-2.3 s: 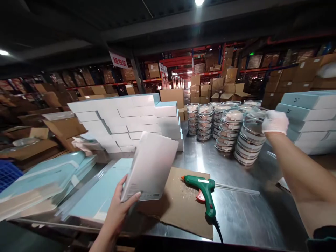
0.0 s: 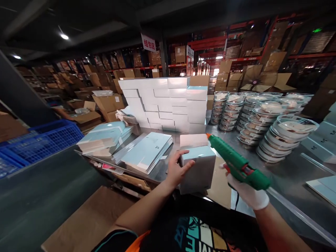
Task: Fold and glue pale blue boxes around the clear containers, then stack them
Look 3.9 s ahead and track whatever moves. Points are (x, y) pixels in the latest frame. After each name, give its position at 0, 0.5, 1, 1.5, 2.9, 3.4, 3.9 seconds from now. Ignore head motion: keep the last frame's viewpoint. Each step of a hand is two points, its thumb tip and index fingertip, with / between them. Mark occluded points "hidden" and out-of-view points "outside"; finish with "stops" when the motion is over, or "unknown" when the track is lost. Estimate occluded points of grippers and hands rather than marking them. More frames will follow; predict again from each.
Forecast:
green hot glue gun: (237, 165) (230, 156) (226, 171) stops
pale blue box: (197, 168) (198, 167) (200, 170) (201, 171) (210, 77) (204, 80) (200, 83)
left hand: (194, 159)/(189, 152) (196, 164)/(191, 155) (188, 158)/(187, 153) (192, 165)/(186, 154) (171, 158)/(172, 152) (174, 159)/(176, 158) (176, 159)/(179, 159)
right hand: (226, 164)/(222, 160) (223, 160)/(221, 165) (228, 160)/(226, 163) (210, 168)/(212, 158) (216, 79)/(223, 77) unknown

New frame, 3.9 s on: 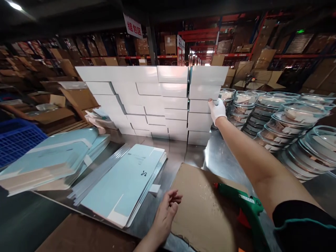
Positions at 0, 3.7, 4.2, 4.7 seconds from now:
green hot glue gun: (243, 201) (234, 193) outside hidden
pale blue box: (126, 181) hidden outside outside
right hand: (207, 100)/(211, 99) (246, 206)/(242, 197) unknown

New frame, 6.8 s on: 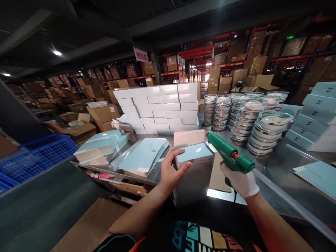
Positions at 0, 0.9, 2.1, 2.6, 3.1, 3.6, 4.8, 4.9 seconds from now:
green hot glue gun: (229, 153) hidden (226, 167) (226, 167) (226, 167) (226, 167) (234, 154) (243, 158)
pale blue box: (193, 172) (201, 173) (180, 145) (199, 153) (201, 160) (203, 167) (189, 172) (191, 172)
clear round container: (275, 120) (275, 120) (273, 119) (270, 121) (236, 133) (203, 156) hidden hidden
left hand: (191, 161)/(184, 152) (192, 168)/(186, 154) (170, 159)/(159, 147) (186, 168)/(177, 153) unknown
right hand: (220, 161)/(217, 165) (210, 171)/(211, 153) (275, 125)/(272, 125) (275, 120)/(275, 124) (245, 123)/(242, 125) (214, 167)/(218, 150) (228, 169)/(234, 163) (227, 168)/(229, 165)

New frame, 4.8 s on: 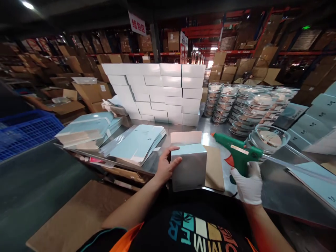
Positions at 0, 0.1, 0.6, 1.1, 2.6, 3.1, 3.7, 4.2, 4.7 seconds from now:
green hot glue gun: (238, 150) (248, 156) (214, 158) (221, 164) stops
pale blue box: (189, 167) (191, 167) (195, 171) (195, 168) (215, 132) (212, 130) (209, 128) stops
pale blue box: (139, 143) (139, 143) (139, 143) (139, 143) (139, 143) (139, 143) (178, 154) (193, 158) (195, 166)
left hand: (182, 156)/(179, 150) (185, 157)/(181, 150) (196, 164)/(189, 153) (185, 154)/(183, 148) (158, 145)/(154, 142) (139, 142)/(130, 139) (169, 152)/(171, 156) (190, 165)/(169, 136) (188, 172)/(177, 149)
right hand: (230, 166)/(237, 160) (230, 166)/(232, 162) (208, 166)/(214, 170) (228, 157)/(229, 168) (219, 135)/(225, 133) unknown

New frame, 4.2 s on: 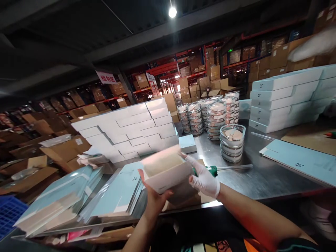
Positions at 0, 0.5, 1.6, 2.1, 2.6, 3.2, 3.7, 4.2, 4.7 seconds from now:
green hot glue gun: (213, 171) (213, 171) hidden (193, 168) (203, 171) (203, 175) stops
pale blue box: (169, 178) (175, 186) (157, 196) (166, 197) (165, 199) (175, 192) (171, 195) (171, 185) (163, 156)
clear round container: (233, 134) (233, 134) (233, 134) (233, 134) (233, 134) (233, 134) (233, 134) (233, 134) (225, 132)
left hand: (170, 186)/(145, 167) (169, 195)/(154, 177) (152, 181)/(145, 175) (168, 186)/(157, 176) (156, 181)/(151, 174) (166, 189)/(158, 179) (165, 192)/(169, 187) (158, 181)/(153, 158) (161, 180)/(157, 170)
right hand: (188, 179)/(177, 157) (185, 167)/(183, 156) unknown

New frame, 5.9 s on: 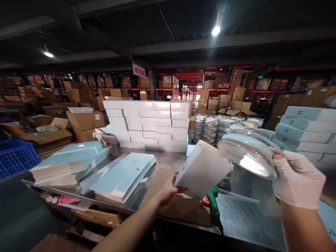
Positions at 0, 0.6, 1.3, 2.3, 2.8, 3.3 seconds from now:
green hot glue gun: (213, 201) (213, 201) (203, 187) (198, 192) (204, 196) (209, 200)
pale blue box: (203, 170) (184, 189) (178, 187) (174, 195) (178, 193) (180, 193)
clear round container: (248, 152) (183, 179) hidden hidden hidden hidden
left hand: (186, 190)/(183, 171) (175, 205)/(172, 181) (172, 194)/(168, 179) (173, 185)/(170, 178) (173, 186)/(169, 178) (170, 183)/(169, 176)
right hand: (276, 154)/(277, 152) (200, 189)/(204, 169) (202, 179)/(204, 176) (192, 198)/(193, 202) unknown

